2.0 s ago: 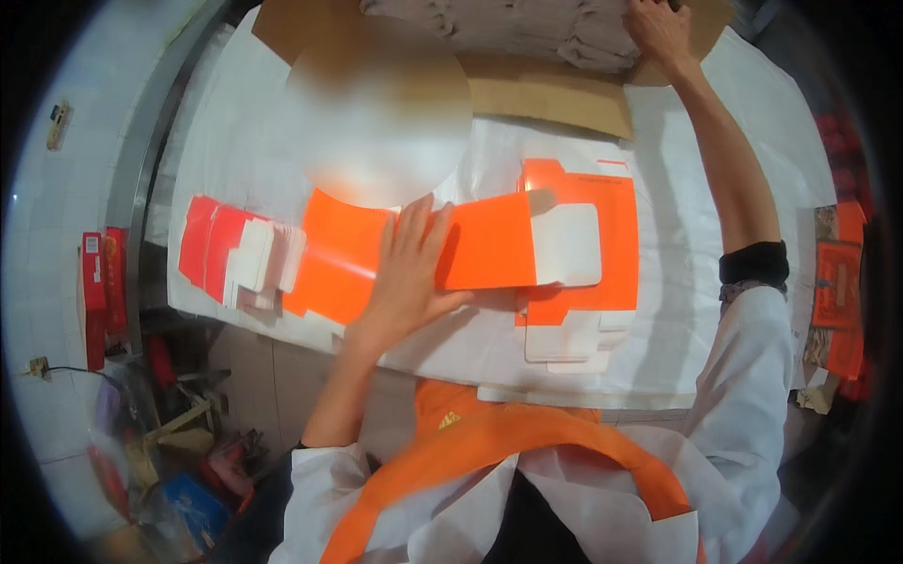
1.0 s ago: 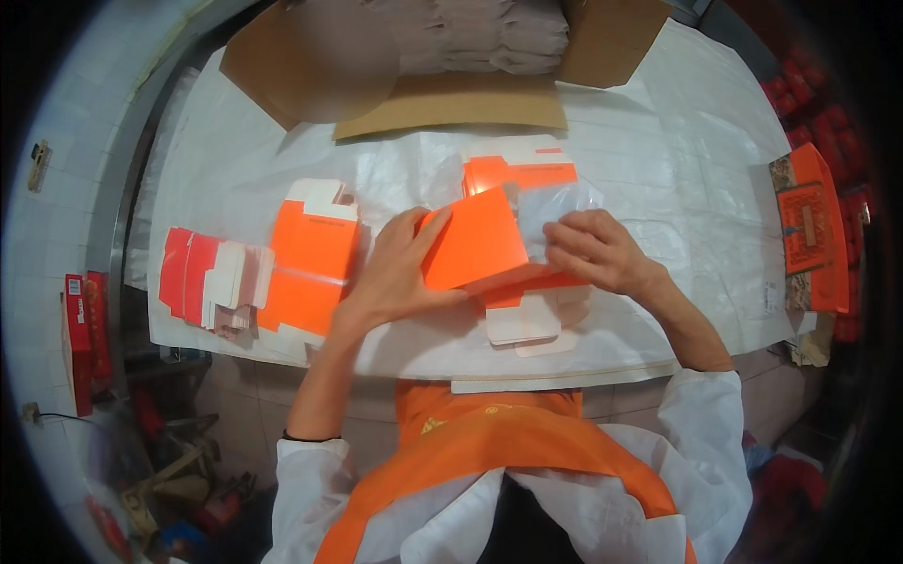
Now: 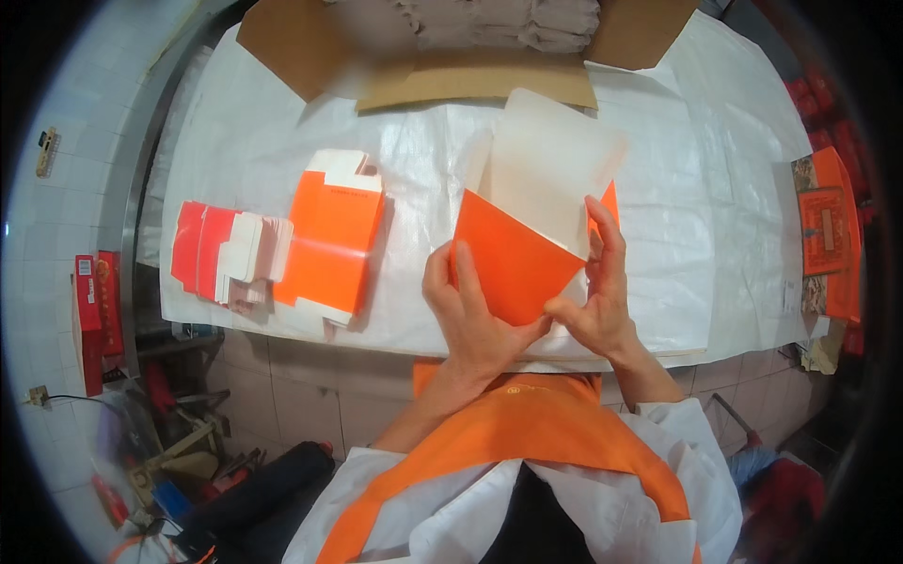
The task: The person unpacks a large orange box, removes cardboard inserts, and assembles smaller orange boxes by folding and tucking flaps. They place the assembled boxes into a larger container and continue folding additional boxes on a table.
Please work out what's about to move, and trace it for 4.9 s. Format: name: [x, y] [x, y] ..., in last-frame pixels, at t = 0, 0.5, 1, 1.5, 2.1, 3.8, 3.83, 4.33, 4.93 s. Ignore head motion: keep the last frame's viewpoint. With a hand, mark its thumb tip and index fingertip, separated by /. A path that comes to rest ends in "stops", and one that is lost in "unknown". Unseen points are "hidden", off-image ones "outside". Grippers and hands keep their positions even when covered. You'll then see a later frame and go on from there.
orange folding box: [525, 251] [525, 360] [534, 360] [530, 357] [529, 360] [748, 160] [747, 156] [751, 163] [751, 163]
left hand: [552, 301]/[468, 242] [486, 327]/[495, 302] [501, 347]/[498, 334] [510, 331]/[506, 309] [507, 331]/[515, 329] [506, 259]/[496, 230] [511, 255]/[493, 220] [544, 254]/[503, 207] [512, 222]/[486, 185]
right hand: [534, 302]/[584, 204] [563, 337]/[551, 305] [565, 327]/[579, 314] [552, 328]/[552, 311] [558, 333]/[545, 328] [751, 182]/[761, 180] [736, 181]/[748, 169] unknown

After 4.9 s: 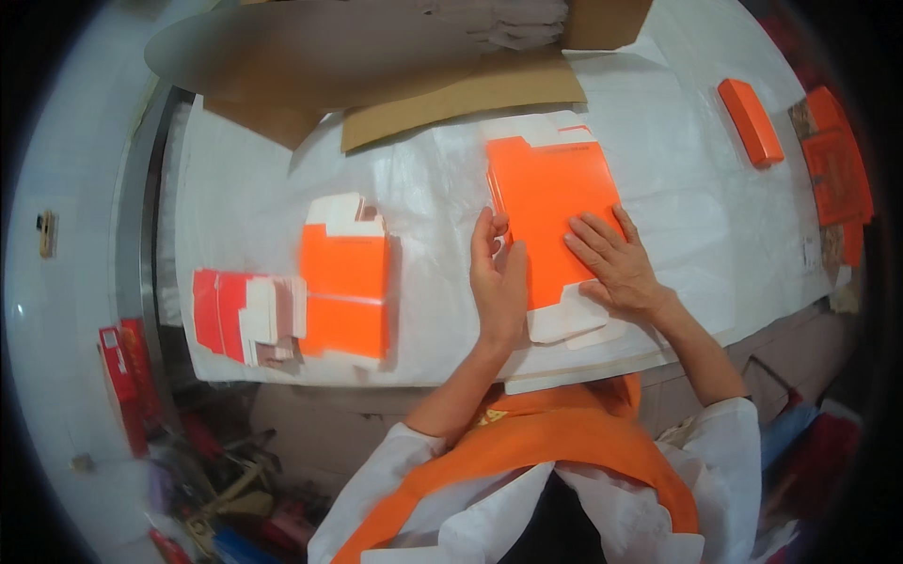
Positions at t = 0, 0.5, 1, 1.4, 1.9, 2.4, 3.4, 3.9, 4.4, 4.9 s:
orange folding box: [556, 214] [549, 198] [545, 273] [539, 282] [595, 310] [548, 305] [560, 380] [561, 377] [564, 377] [570, 381]
left hand: [519, 245]/[487, 209] [519, 197]/[531, 196] [507, 296]/[527, 295] [506, 316]/[530, 307] [558, 314]/[564, 307] [531, 319]/[531, 312] [543, 375]/[537, 351] [542, 361]/[509, 314] [545, 350]/[517, 300] [557, 358]/[535, 307]
right hand: [583, 286]/[570, 238] [599, 280]/[597, 249] [638, 324]/[617, 319] [619, 340]/[597, 323] [613, 370]/[584, 344] [552, 398]/[536, 387] [590, 353]/[587, 356] [589, 341]/[597, 288] [591, 337]/[589, 293] [584, 325]/[566, 300]

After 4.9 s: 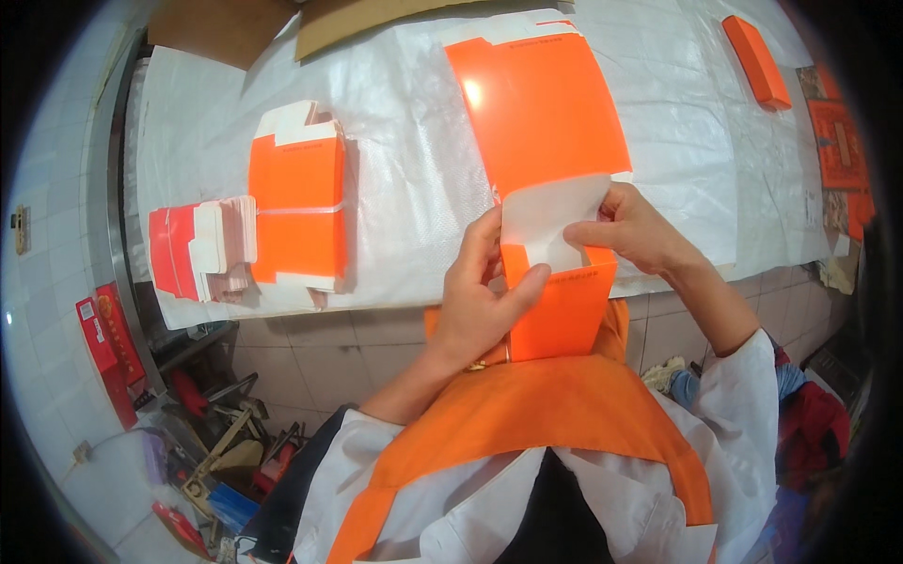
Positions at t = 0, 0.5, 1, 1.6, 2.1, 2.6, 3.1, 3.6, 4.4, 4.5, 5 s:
orange folding box: [557, 299] [550, 291] [554, 294] [551, 295] [490, 254] [426, 151] [427, 146] [413, 127] [431, 146] [426, 137] [546, 239]
wrapped mooncake packet: hidden hidden hidden hidden hidden hidden outside outside [519, 54] hidden hidden
left hand: [542, 268]/[512, 207] [538, 278]/[525, 240] [523, 267]/[532, 239] [538, 288]/[532, 251] [442, 233]/[421, 172] [345, 193]/[343, 174] [344, 188]/[344, 175] [345, 188]/[323, 173] [338, 192]/[321, 161] [338, 192]/[330, 158] [508, 321]/[488, 288]
right hand: [573, 232]/[550, 203] [578, 271]/[562, 251] [584, 258]/[567, 244] [582, 270]/[562, 260] [535, 174]/[494, 79] unknown

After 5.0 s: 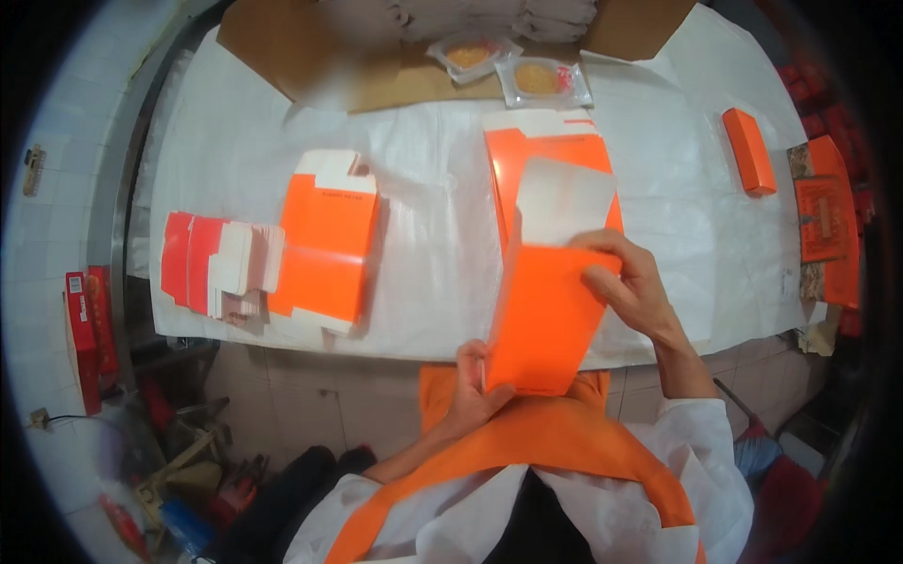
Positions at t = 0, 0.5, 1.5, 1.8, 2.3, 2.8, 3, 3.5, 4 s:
orange folding box: [550, 313] [553, 361] [541, 357] [541, 357] [538, 357] [537, 359] [535, 359] [545, 367] [601, 351]
left hand: [506, 381]/[492, 351] [504, 320]/[521, 305] [510, 347]/[501, 336] [526, 335]/[514, 313] [524, 333]/[524, 311] [524, 337]/[523, 317] [521, 334]/[515, 315] [523, 349]/[525, 333] [568, 343]/[576, 325]
right hand: [580, 281]/[578, 252] [575, 325]/[570, 312] [566, 326]/[575, 290] [564, 327]/[567, 305] [562, 320]/[555, 314] [566, 324]/[551, 317] [563, 334]/[546, 322] [569, 348]/[554, 323] [625, 351]/[619, 293]

